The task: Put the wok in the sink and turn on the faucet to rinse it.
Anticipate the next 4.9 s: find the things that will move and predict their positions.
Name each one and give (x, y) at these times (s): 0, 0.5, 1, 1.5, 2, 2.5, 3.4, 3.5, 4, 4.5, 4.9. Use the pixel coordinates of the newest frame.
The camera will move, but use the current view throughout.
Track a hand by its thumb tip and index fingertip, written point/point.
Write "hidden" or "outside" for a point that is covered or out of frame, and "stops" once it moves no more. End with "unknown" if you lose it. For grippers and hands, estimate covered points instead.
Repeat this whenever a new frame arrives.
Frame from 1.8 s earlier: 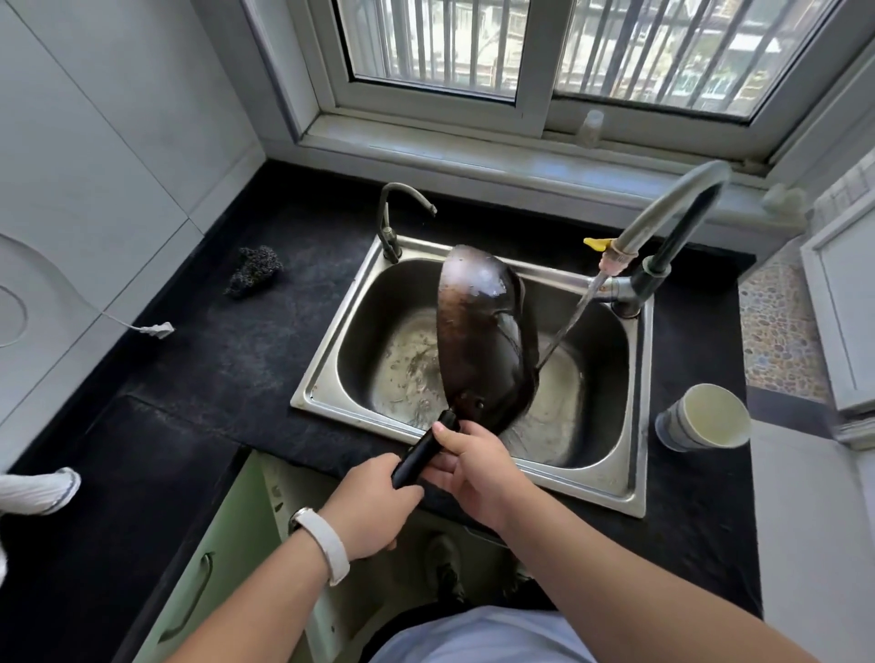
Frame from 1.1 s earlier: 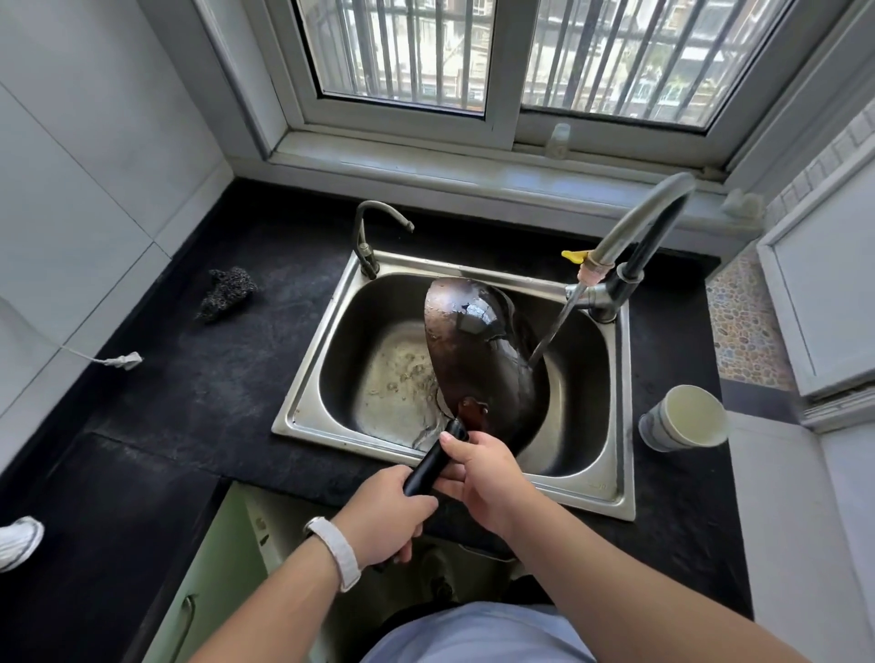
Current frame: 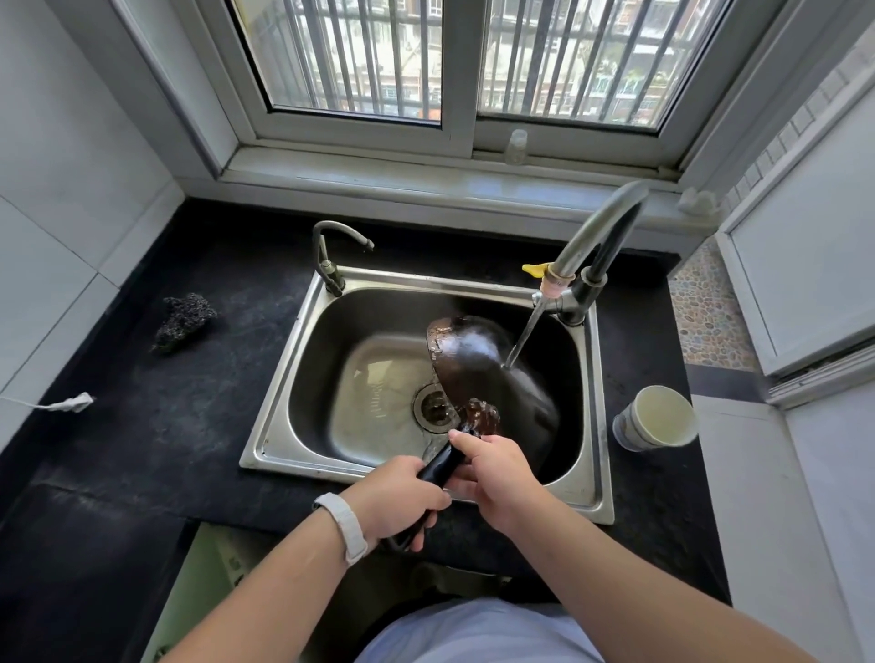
black wok: (492, 390) (452, 398) (430, 414) (433, 400) (410, 391) (391, 393) (427, 366) (438, 366) (455, 369) (456, 375) (443, 392)
left hand: (446, 495)/(441, 495) (403, 530)/(400, 525) (375, 588)/(366, 570) (377, 584)/(377, 566) (379, 590)/(382, 565) (381, 590)/(381, 570) (378, 572)/(380, 551) (379, 566)/(380, 547) (394, 560)/(397, 539) (394, 552)/(396, 533) (388, 550)/(391, 518)
right hand: (446, 436)/(443, 447) (402, 456)/(406, 461) (373, 494)/(387, 490) (379, 492)/(395, 485) (361, 495)/(387, 472) (361, 499)/(382, 476) (381, 486)/(389, 479) (385, 483)/(391, 480) (404, 477)/(408, 478) (403, 474)/(406, 476) (393, 483)/(397, 487)

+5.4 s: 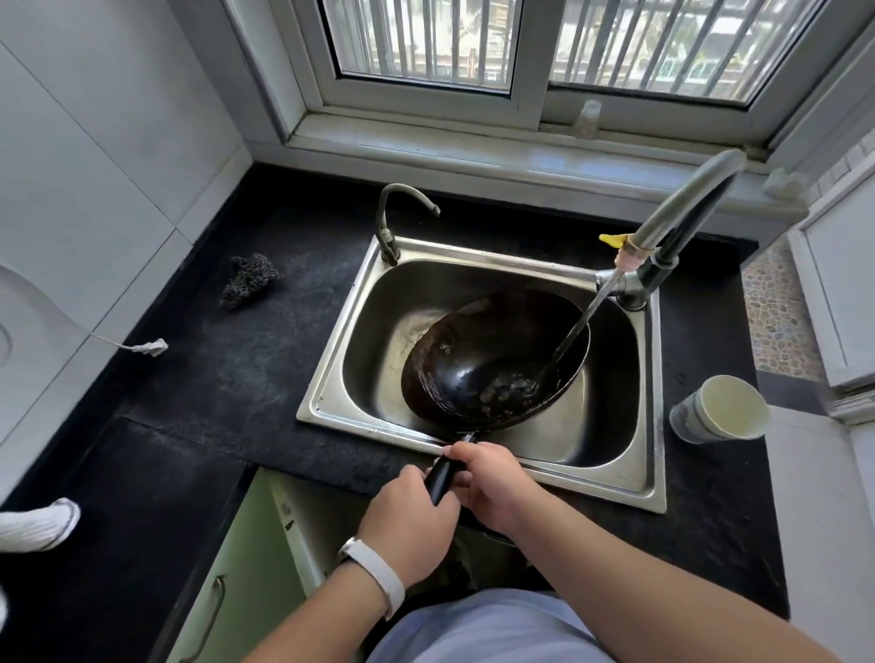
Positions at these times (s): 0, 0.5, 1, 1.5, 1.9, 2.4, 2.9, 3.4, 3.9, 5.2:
black wok: (495, 358) (492, 352) (497, 354) (504, 340) (489, 324) (482, 314) (490, 311) (478, 309) (477, 332) (432, 298)
left hand: (451, 489)/(433, 489) (441, 511)/(427, 514) (433, 516)/(418, 512) (438, 509)/(423, 502) (437, 504)/(425, 499) (446, 508)/(441, 501) (446, 494)/(434, 480) (432, 499)/(414, 488) (427, 487)/(408, 477) (339, 478)/(327, 461)
right hand: (442, 456)/(443, 454) (434, 464)/(437, 459) (428, 469)/(432, 461) (433, 465)/(445, 453) (428, 458)/(436, 444) (432, 453)/(442, 438) (435, 450)/(440, 434) (419, 446)/(422, 429) (416, 451)/(419, 434) (357, 418)/(347, 398)

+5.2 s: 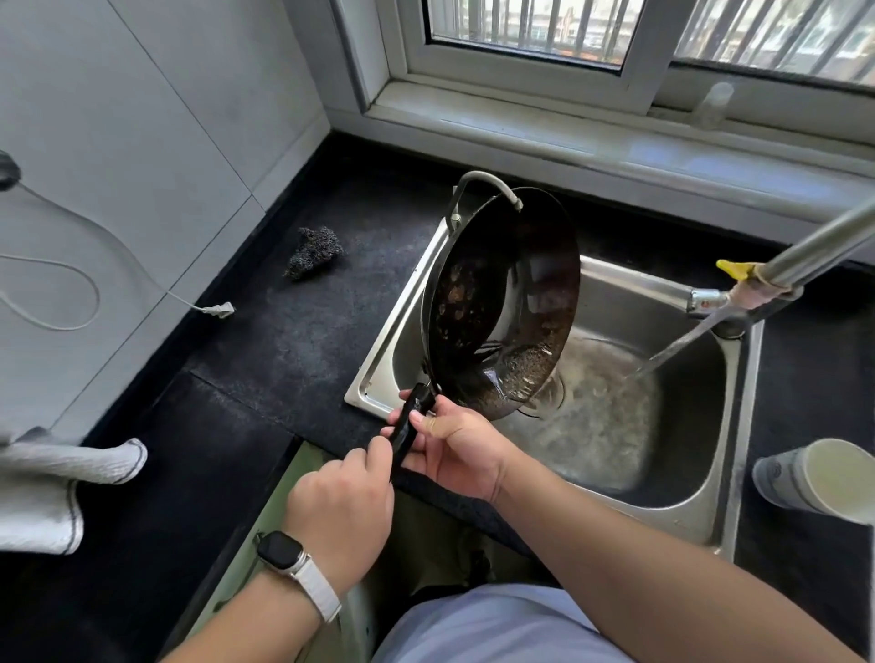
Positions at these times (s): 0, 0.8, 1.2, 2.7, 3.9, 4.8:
black wok: (500, 303) (497, 327) (495, 333) (491, 355) (507, 360) (503, 365)
chrome faucet handle: (707, 302) (707, 302) (707, 302) (707, 302) (732, 301) (705, 306)
left hand: (380, 480)/(370, 460) (378, 507)/(368, 484) (382, 515)/(368, 492) (409, 465)/(381, 465) (405, 483)/(383, 484) (403, 485)/(383, 486)
right hand: (405, 419)/(397, 397) (405, 424)/(394, 405) (404, 427)/(395, 408) (458, 426)/(454, 433) (719, 342)/(691, 294) (658, 466)/(649, 430)

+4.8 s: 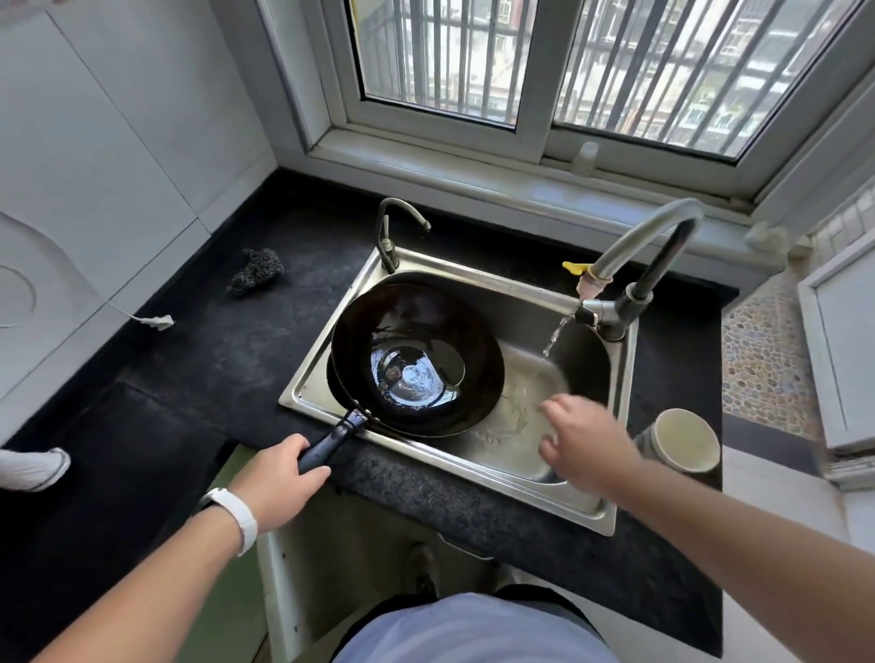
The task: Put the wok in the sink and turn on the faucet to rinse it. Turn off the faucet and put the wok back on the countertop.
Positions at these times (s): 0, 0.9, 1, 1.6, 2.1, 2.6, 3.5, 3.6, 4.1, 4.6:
black wok: (417, 358) (403, 353) (401, 353) (361, 333) (346, 314) (311, 334) outside outside hidden hidden
left hand: (325, 466)/(306, 468) (329, 476)/(313, 475) (330, 475)/(317, 469) (300, 535)/(280, 512) (296, 532)/(277, 526) (335, 540)/(319, 568) outside outside unknown
right hand: (543, 436)/(539, 411) (329, 430)/(329, 438) (327, 435)/(328, 439) (287, 459)/(289, 456) (289, 466)/(288, 468) (293, 503)/(300, 505) outside outside unknown

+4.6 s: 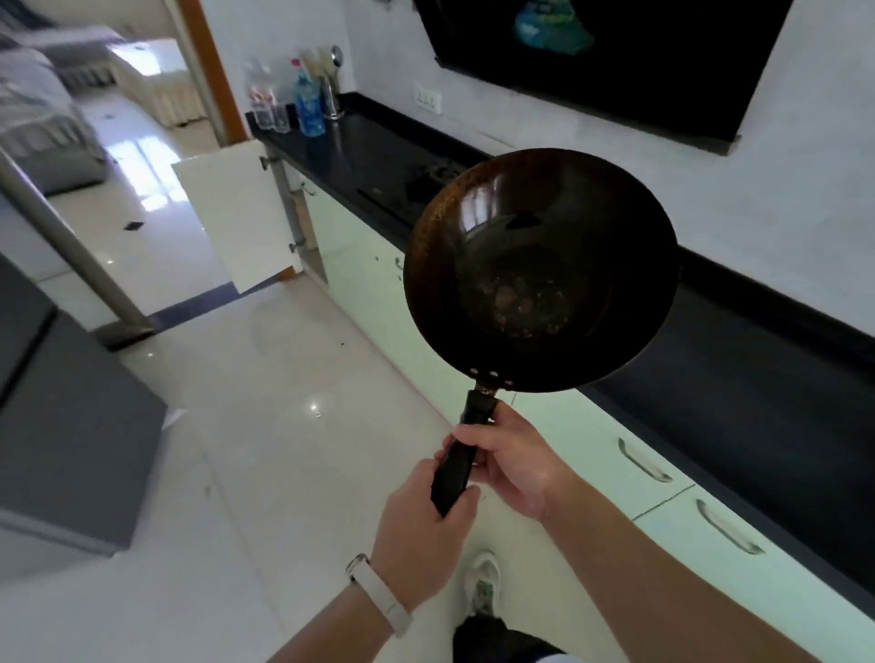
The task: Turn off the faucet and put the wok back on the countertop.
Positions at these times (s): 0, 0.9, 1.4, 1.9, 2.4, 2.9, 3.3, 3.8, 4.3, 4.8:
black wok: (540, 271) (348, 140) (265, 95) (287, 86) (332, 78) (357, 91) (357, 90) (359, 98) (364, 105) (360, 105)
left hand: (473, 488)/(461, 489) (330, 261)/(324, 260) (239, 194)/(233, 191) (252, 162)/(245, 159) (293, 133)/(288, 133) (311, 131)/(306, 132) (307, 122)/(305, 125) (306, 120)/(308, 127) (309, 125)/(310, 128) (308, 118)/(314, 122)
right hand: (455, 432)/(458, 417) (316, 237)/(317, 234) (234, 177)/(237, 174) (252, 149)/(255, 147) (293, 122)/(295, 123) (313, 123)/(321, 127) (315, 120)/(319, 121) (319, 121)/(324, 124) (320, 122)/(323, 123) (319, 126)/(318, 128)

